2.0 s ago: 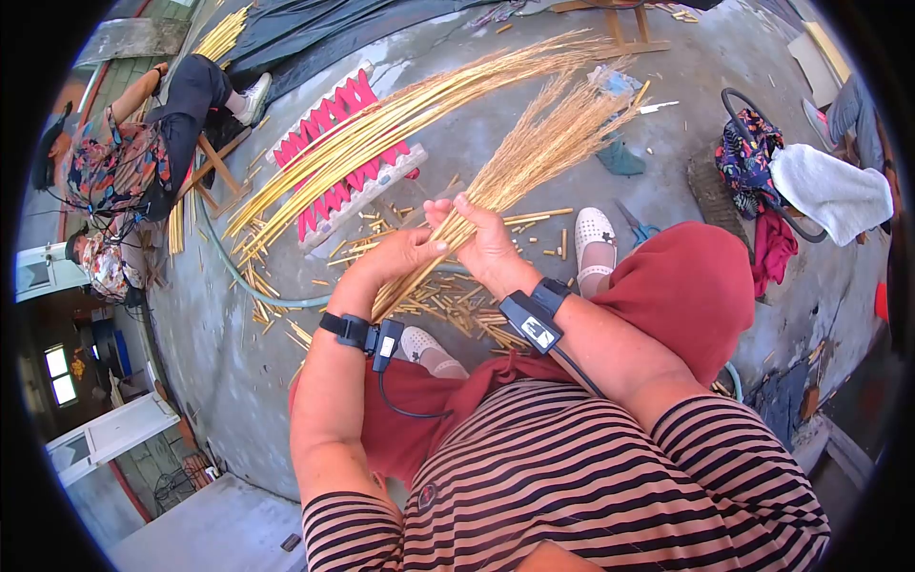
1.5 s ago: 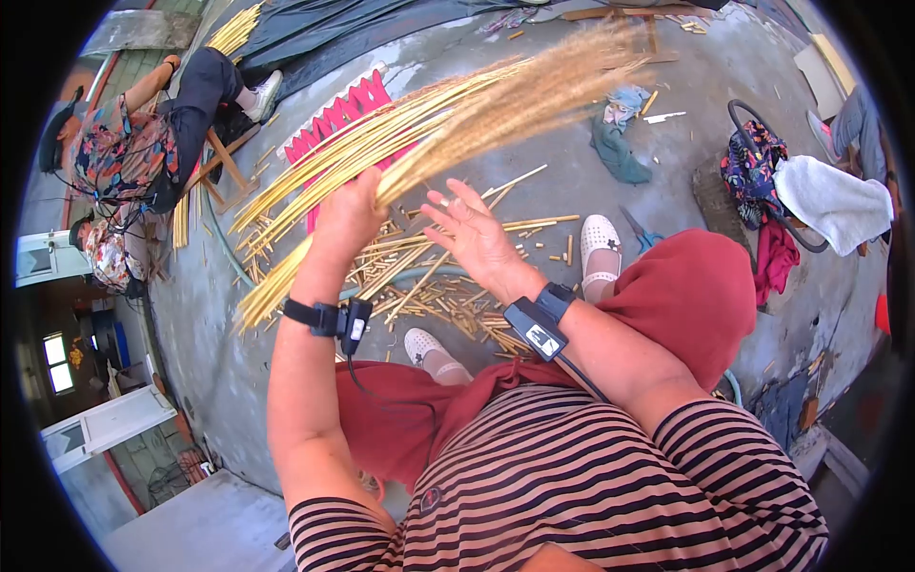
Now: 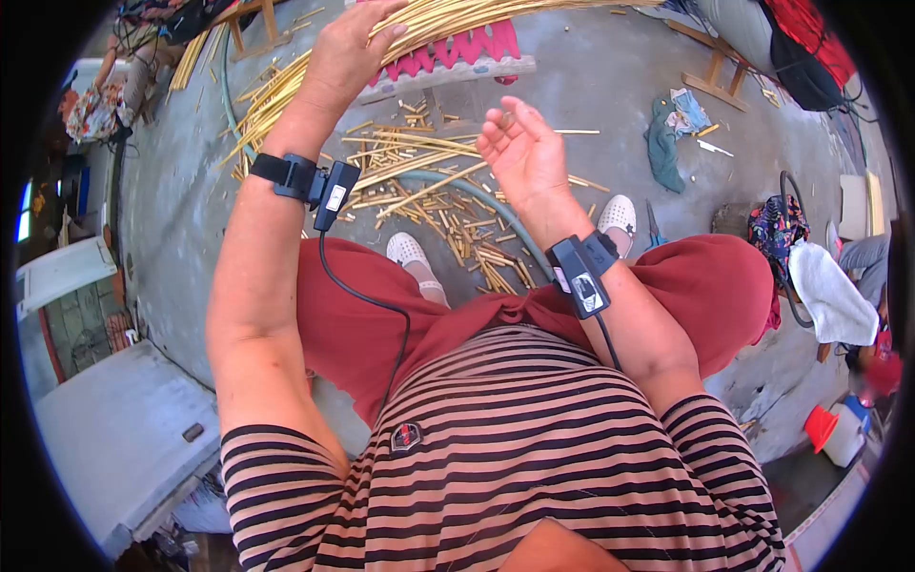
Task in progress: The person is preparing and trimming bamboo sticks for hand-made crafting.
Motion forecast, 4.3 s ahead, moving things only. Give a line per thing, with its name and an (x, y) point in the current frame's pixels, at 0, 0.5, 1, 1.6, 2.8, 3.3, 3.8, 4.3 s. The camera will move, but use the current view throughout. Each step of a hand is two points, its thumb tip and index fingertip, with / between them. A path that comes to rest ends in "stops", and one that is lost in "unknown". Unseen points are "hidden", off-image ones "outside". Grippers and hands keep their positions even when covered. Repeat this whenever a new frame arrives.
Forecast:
thick yellow bamboo stick: hidden (486, 160) (486, 160) (473, 180) (293, 136) (284, 101) (281, 142) (300, 130)
left hand: (406, 26)/(408, 2) (383, 170)/(401, 169) (450, 168)/(446, 148) (479, 181)/(481, 179) (206, 67)/(229, 54) (220, 60)/(253, 39) (191, 99)/(202, 93) (239, 68)/(270, 62)
right hand: (524, 105)/(510, 102) (476, 86)/(449, 92) (545, 111)/(544, 110) (560, 189)/(550, 167) (368, 119)/(379, 124) (355, 84)/(356, 78) (370, 110)/(373, 115) (345, 98)/(343, 98)

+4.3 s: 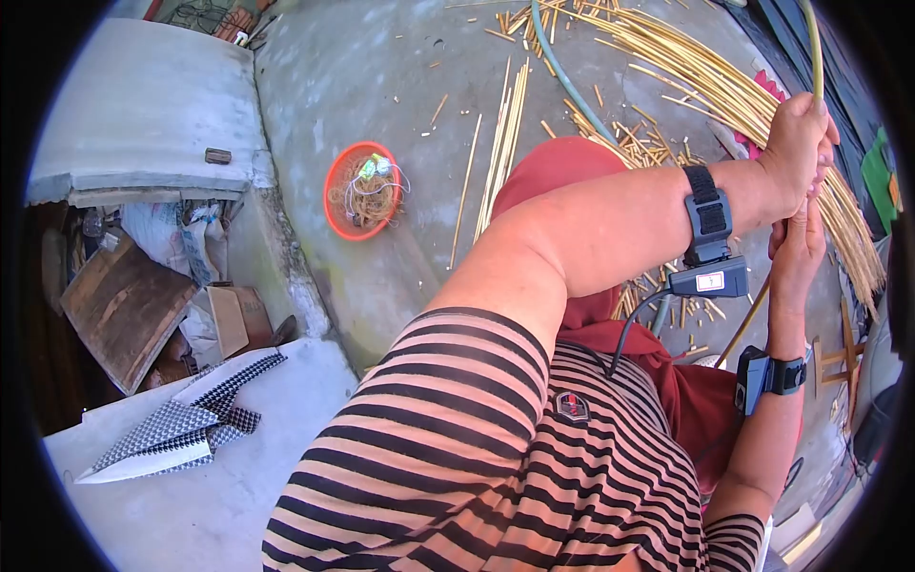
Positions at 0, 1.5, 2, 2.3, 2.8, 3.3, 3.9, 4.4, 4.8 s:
thick yellow bamboo stick: (805, 193) (798, 195) (790, 191) (807, 160) (823, 104) (786, 57) (824, 161) (830, 185) (846, 188)
left hand: (811, 98)/(826, 136) outside/(738, 15) (715, 5)/(738, 24) (730, 20)/(756, 44) (773, 79)/(792, 106) outside (795, 87)/(813, 107) (810, 99)/(811, 106) (833, 137)/(835, 141)
right hand: (803, 194)/(789, 177) (768, 210)/(749, 235) (765, 238)/(747, 254) (765, 257)/(748, 271) (768, 248)/(754, 254) (781, 242)/(786, 250) (784, 221)/(765, 221) (790, 201)/(775, 195) (806, 206)/(795, 196)

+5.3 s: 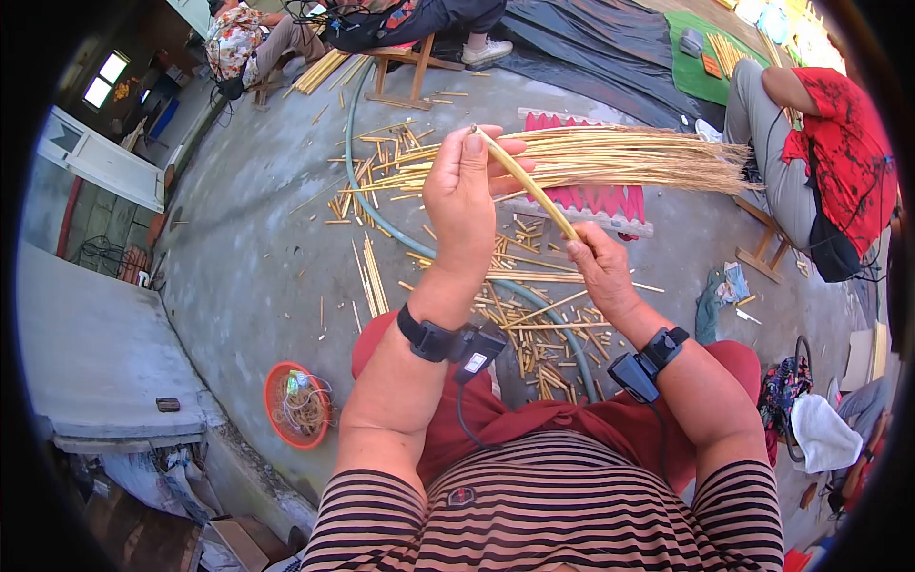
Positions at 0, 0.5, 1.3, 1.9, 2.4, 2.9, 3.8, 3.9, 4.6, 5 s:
thick yellow bamboo stick: (550, 209) (553, 210) (582, 227) (616, 275) (590, 281) (564, 259) (490, 258) (494, 259) (485, 252) (479, 249)
blue-handled scissors: hidden hidden (727, 402) (683, 388) (708, 372) (771, 321) (623, 244) (627, 248) (626, 248) (626, 258)
left hand: (477, 134)/(497, 135) (470, 128)/(476, 119) (595, 222)/(606, 203) (631, 288)/(646, 286) (649, 278)/(654, 274) (649, 225)/(656, 222) (591, 202)/(598, 193) (594, 206)/(602, 198) (598, 212)/(592, 200) (596, 216)/(591, 210)
right hand: (568, 245)/(568, 236) (570, 246)/(563, 244) (752, 328)/(749, 323) (686, 405)/(697, 394) (672, 401)/(676, 390) (750, 344)/(762, 293) (606, 278)/(625, 238) (612, 279)/(629, 241) (613, 279)/(622, 245) (615, 287)/(625, 261)

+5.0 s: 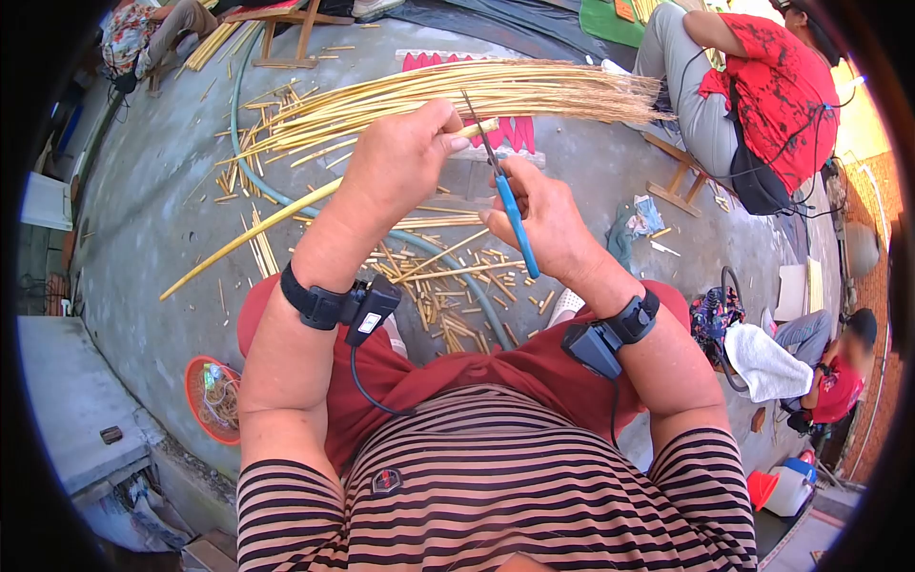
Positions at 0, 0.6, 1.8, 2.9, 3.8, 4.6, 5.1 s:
thick yellow bamboo stick: (322, 193) (321, 200) (270, 203) (331, 119) (315, 105) (329, 110) (355, 94)
blue-handled scissors: (503, 184) (497, 190) (521, 296) (507, 335) stops
left hand: (456, 139)/(450, 132) (450, 147)/(448, 152) (402, 122)/(403, 113) (496, 190)/(513, 155) (293, 87)/(315, 86) (306, 87)/(332, 76) (358, 103)/(382, 99)
right hand: (490, 217)/(501, 187) (482, 222)/(490, 187) (527, 319)/(532, 294) (529, 202)/(522, 204) (443, 225)/(451, 226) (437, 219)/(442, 259) (437, 225)/(435, 255)

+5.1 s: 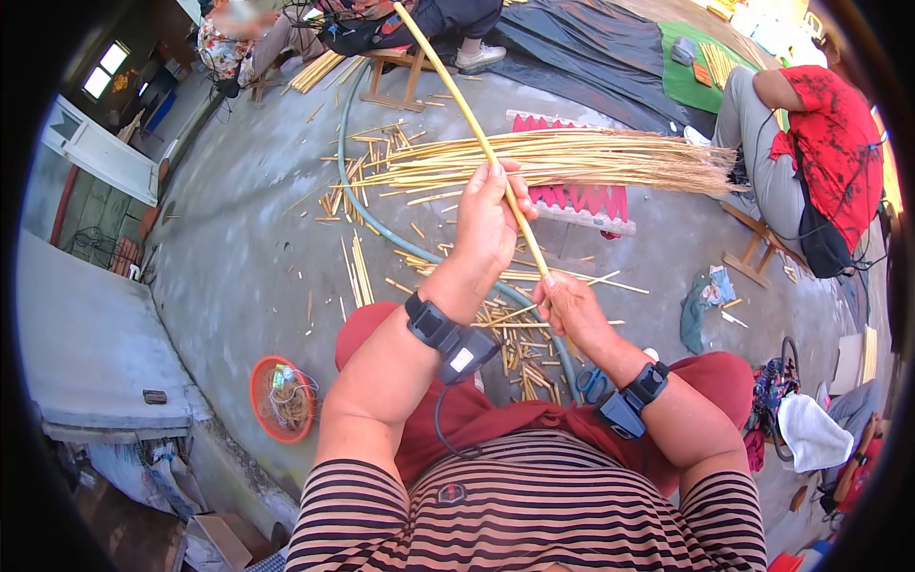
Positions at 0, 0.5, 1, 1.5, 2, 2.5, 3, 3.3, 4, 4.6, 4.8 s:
thick yellow bamboo stick: (490, 154) (445, 192) (499, 212) (477, 241) (508, 257) (485, 246) (502, 205) (473, 191) (491, 147) (506, 162) (587, 146)
left hand: (494, 163)/(513, 163) (389, 130)/(418, 129) (456, 139)/(485, 153) (395, 121)/(416, 123) (383, 110)/(422, 103) (333, 121)/(363, 117) (419, 113)/(458, 119) (391, 112)/(437, 120) (468, 127)/(509, 146) (427, 105)/(464, 111) (559, 167)/(570, 163)
right hand: (547, 277)/(541, 302) (528, 315)/(523, 336) (534, 299)/(528, 321) (530, 317)/(528, 341) (543, 318)/(545, 326) (541, 308)/(543, 319) (557, 260)/(558, 275) (530, 268)/(526, 292) (540, 250)/(533, 277) (535, 248)/(532, 273) (571, 221)/(554, 235)

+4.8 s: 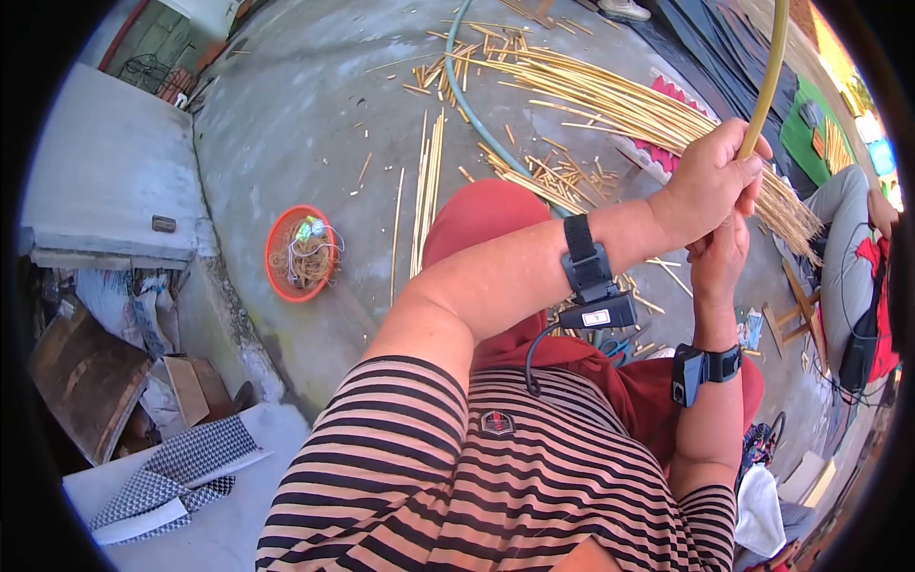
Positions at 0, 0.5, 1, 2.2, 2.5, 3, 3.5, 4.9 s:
thick yellow bamboo stick: (749, 143) (352, 203) (410, 206) hidden hidden hidden hidden hidden
thin yellow bamboo stick: (608, 258) (608, 258) (608, 258) (608, 258) (606, 274) (623, 256) (710, 252) (708, 137)
left hand: (760, 149)/(763, 152) (351, 205)/(361, 193) (384, 244)/(384, 235) (568, 269)/(568, 241) (567, 268)/(568, 257) (590, 241)/(588, 239) (639, 222)/(637, 224) (680, 83)/(684, 91)
right hand: (723, 197)/(700, 201) (658, 234)/(650, 237) (605, 242)/(599, 245) (761, 342)/(767, 327) (761, 349)/(768, 332) (751, 339)/(758, 320) (723, 314)/(729, 300) (708, 188)/(694, 192)

